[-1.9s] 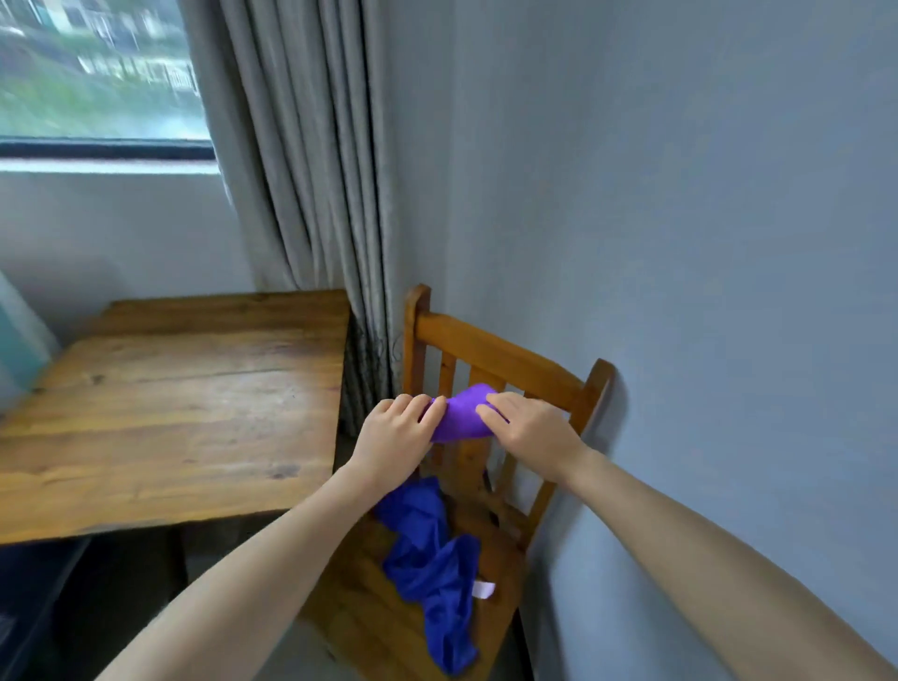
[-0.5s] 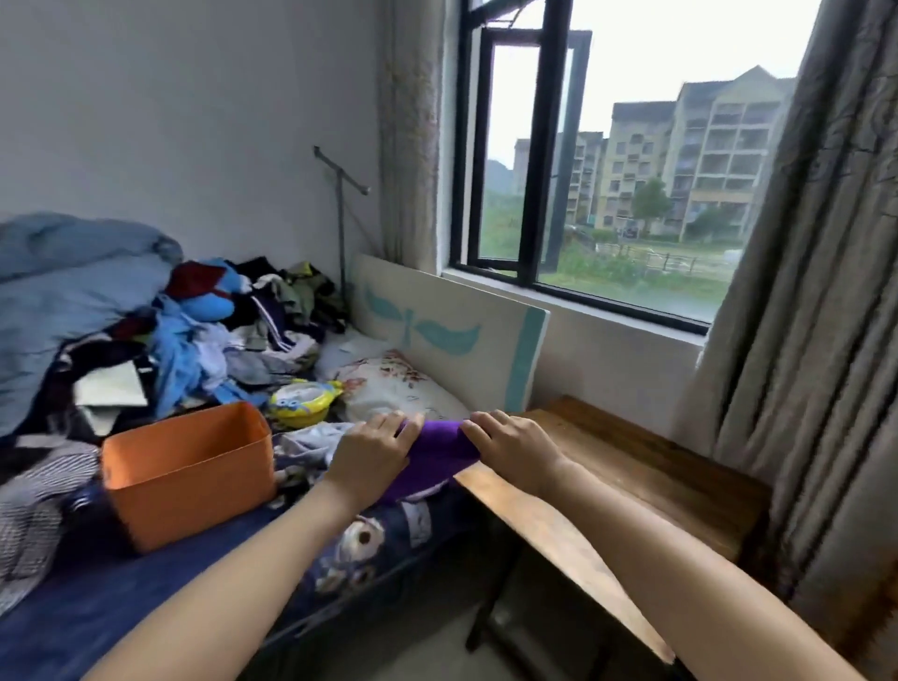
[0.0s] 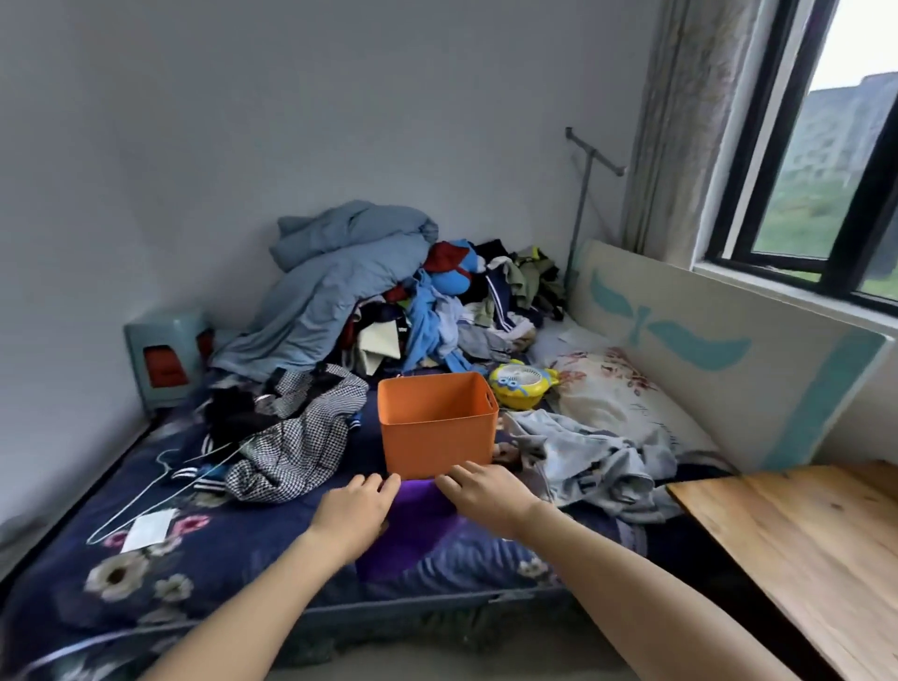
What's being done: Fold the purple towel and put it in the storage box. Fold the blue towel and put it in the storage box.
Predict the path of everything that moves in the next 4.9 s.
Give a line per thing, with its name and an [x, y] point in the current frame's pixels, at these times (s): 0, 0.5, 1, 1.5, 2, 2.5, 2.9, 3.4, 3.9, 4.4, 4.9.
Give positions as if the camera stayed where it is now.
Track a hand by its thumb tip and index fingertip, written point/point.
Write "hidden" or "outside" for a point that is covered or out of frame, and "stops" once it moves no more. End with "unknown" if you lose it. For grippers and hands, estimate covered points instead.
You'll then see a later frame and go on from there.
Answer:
purple towel: [410, 525] [422, 447] [413, 409] [395, 348] [409, 362] [403, 412] [407, 416] [406, 415] [406, 415] [406, 415] hidden
left hand: [384, 511]/[390, 464] [380, 509]/[380, 466] [388, 426]/[386, 420] [386, 367]/[390, 368] [392, 389]/[403, 382] [398, 446]/[400, 444] [410, 446]/[397, 427] [408, 441]/[399, 425] [398, 392]/[399, 373] [403, 292]/[403, 271] [442, 264]/[444, 250]
right hand: [463, 498]/[454, 489] [451, 443]/[442, 439] [433, 411]/[429, 411] [419, 364]/[418, 363] [427, 393]/[426, 389] [424, 441]/[413, 437] [415, 448]/[413, 432] [416, 441]/[414, 426] [440, 370]/[437, 356] [475, 291]/[475, 268] [523, 277]/[525, 250]

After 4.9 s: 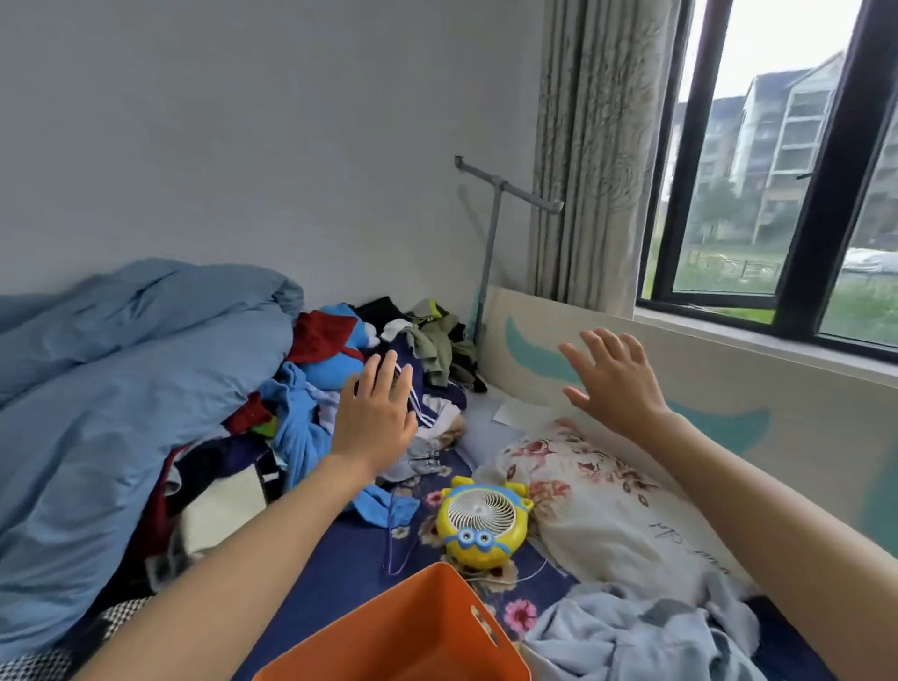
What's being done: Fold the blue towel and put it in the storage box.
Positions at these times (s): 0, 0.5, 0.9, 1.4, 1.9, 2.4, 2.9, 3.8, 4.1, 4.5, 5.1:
left hand: [404, 415]/[398, 377] [813, 521]/[816, 452] outside unknown
right hand: [585, 417]/[579, 362] outside unknown

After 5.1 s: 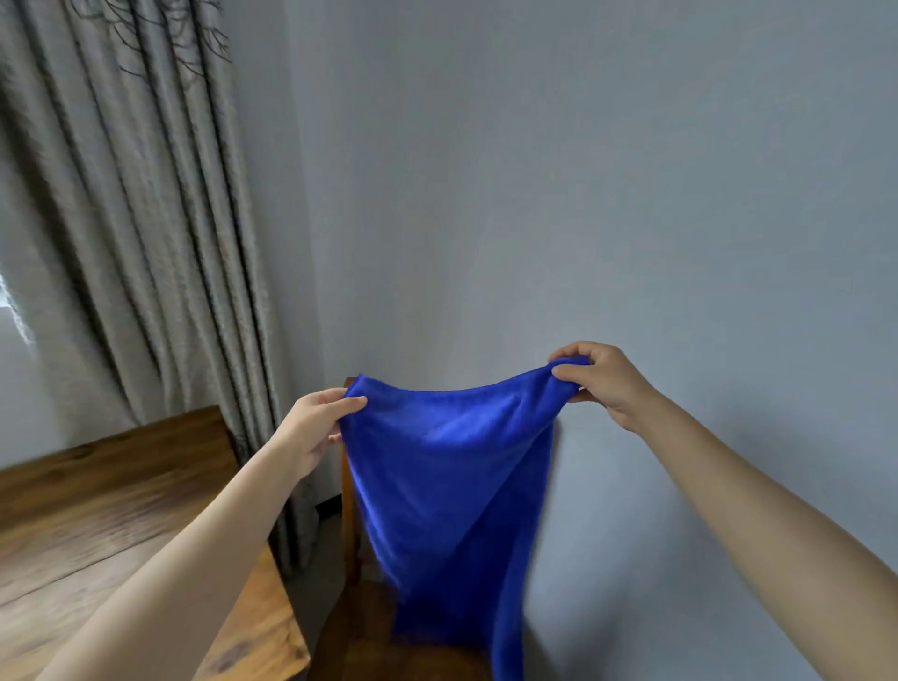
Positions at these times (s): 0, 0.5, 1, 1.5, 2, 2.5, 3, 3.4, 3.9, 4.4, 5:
blue towel: [452, 491] [452, 508] [431, 509] [419, 452] [442, 504] outside outside outside outside outside outside
left hand: [365, 401]/[372, 396] [357, 376]/[354, 379] [315, 370]/[315, 370] [281, 306]/[274, 307] [265, 423]/[262, 430] outside outside outside outside outside outside
right hand: [554, 370]/[548, 362] [562, 424]/[563, 421] [569, 423]/[561, 426] [561, 319]/[568, 320] [614, 402]/[619, 414] [612, 624]/[618, 640] outside [533, 678]/outside [491, 654]/[489, 670] [476, 646]/[479, 651] [480, 651]/[483, 661]

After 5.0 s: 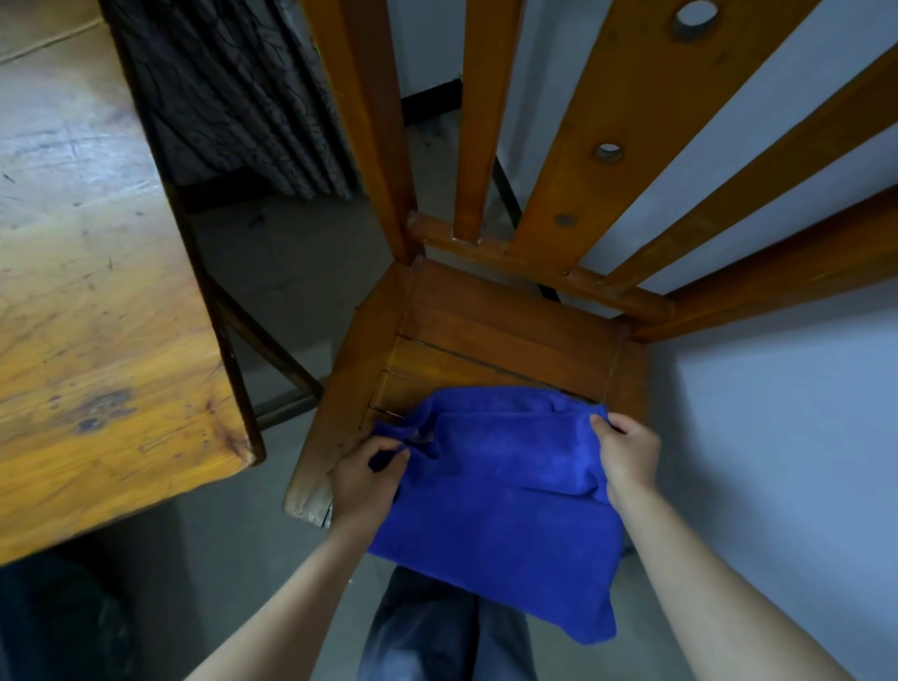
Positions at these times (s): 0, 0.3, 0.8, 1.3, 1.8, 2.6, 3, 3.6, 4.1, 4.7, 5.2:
blue towel: [498, 503] [496, 510] [533, 604] outside hidden hidden [564, 616] [506, 570] [502, 517] [495, 499] [491, 496]
left hand: [404, 450]/[405, 449] [378, 436]/[381, 431] [309, 514]/[325, 491] [4, 559]/[104, 516] unknown
right hand: [597, 416]/[595, 424] [613, 427]/[618, 427] [799, 540]/[796, 494] outside unknown

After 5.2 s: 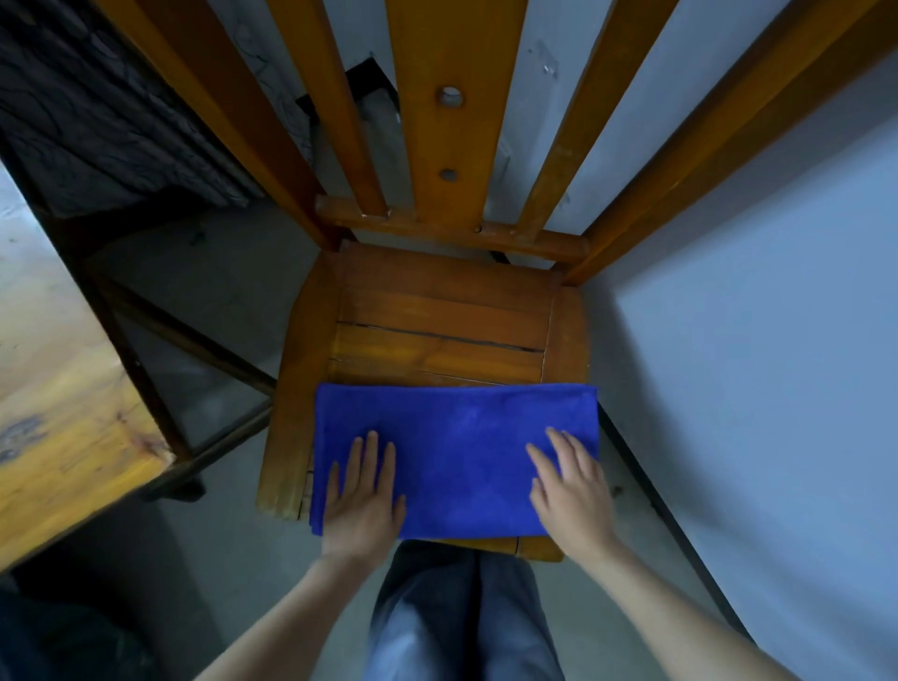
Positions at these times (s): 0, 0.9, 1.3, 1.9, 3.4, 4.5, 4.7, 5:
blue towel: [455, 461] [503, 457] [448, 475] [425, 467] [433, 456] [450, 541] [452, 546] hidden
left hand: [397, 503]/[378, 461] [403, 519]/[390, 463] [378, 469]/[370, 441] [346, 448]/[356, 441] [393, 557]/[390, 497] [364, 576]/[367, 566] [365, 579]/[358, 545] unknown
right hand: [538, 480]/[539, 455] [625, 465]/[628, 469] [473, 482]/[496, 490] [405, 463]/[416, 459] [503, 550]/[472, 499] [539, 542]/[518, 529] [603, 555]/[568, 523] unknown

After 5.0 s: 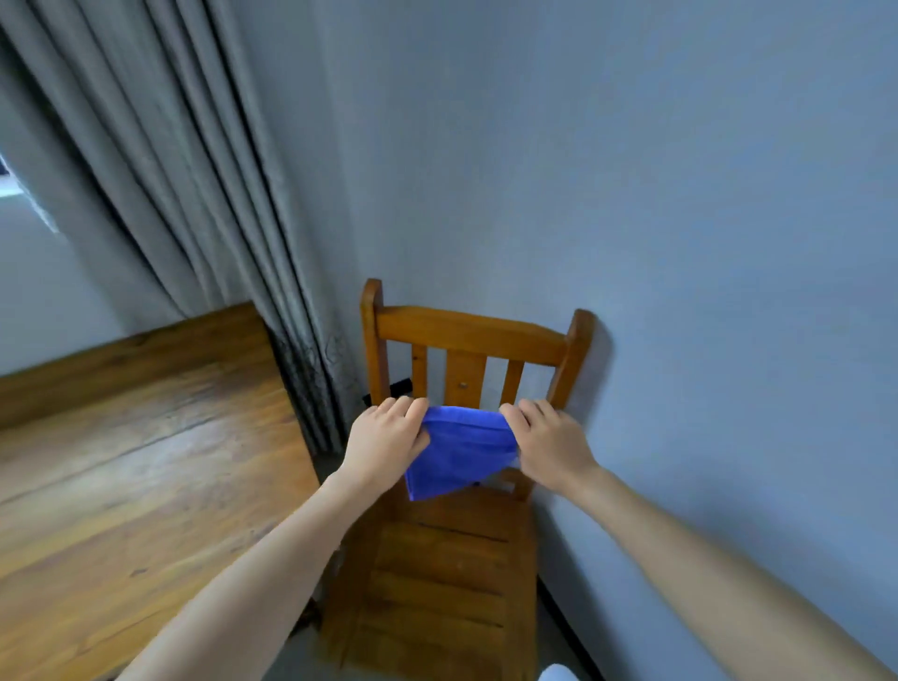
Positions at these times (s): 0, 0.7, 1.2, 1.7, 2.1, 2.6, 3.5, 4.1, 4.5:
blue towel: [462, 448] [419, 323] [309, 624] hidden hidden hidden hidden hidden hidden
left hand: [425, 427]/[422, 417] [362, 270]/[363, 248] outside/[181, 665] unknown
right hand: [521, 430]/[508, 408] [496, 259]/[475, 244] [334, 495]/[292, 500] unknown

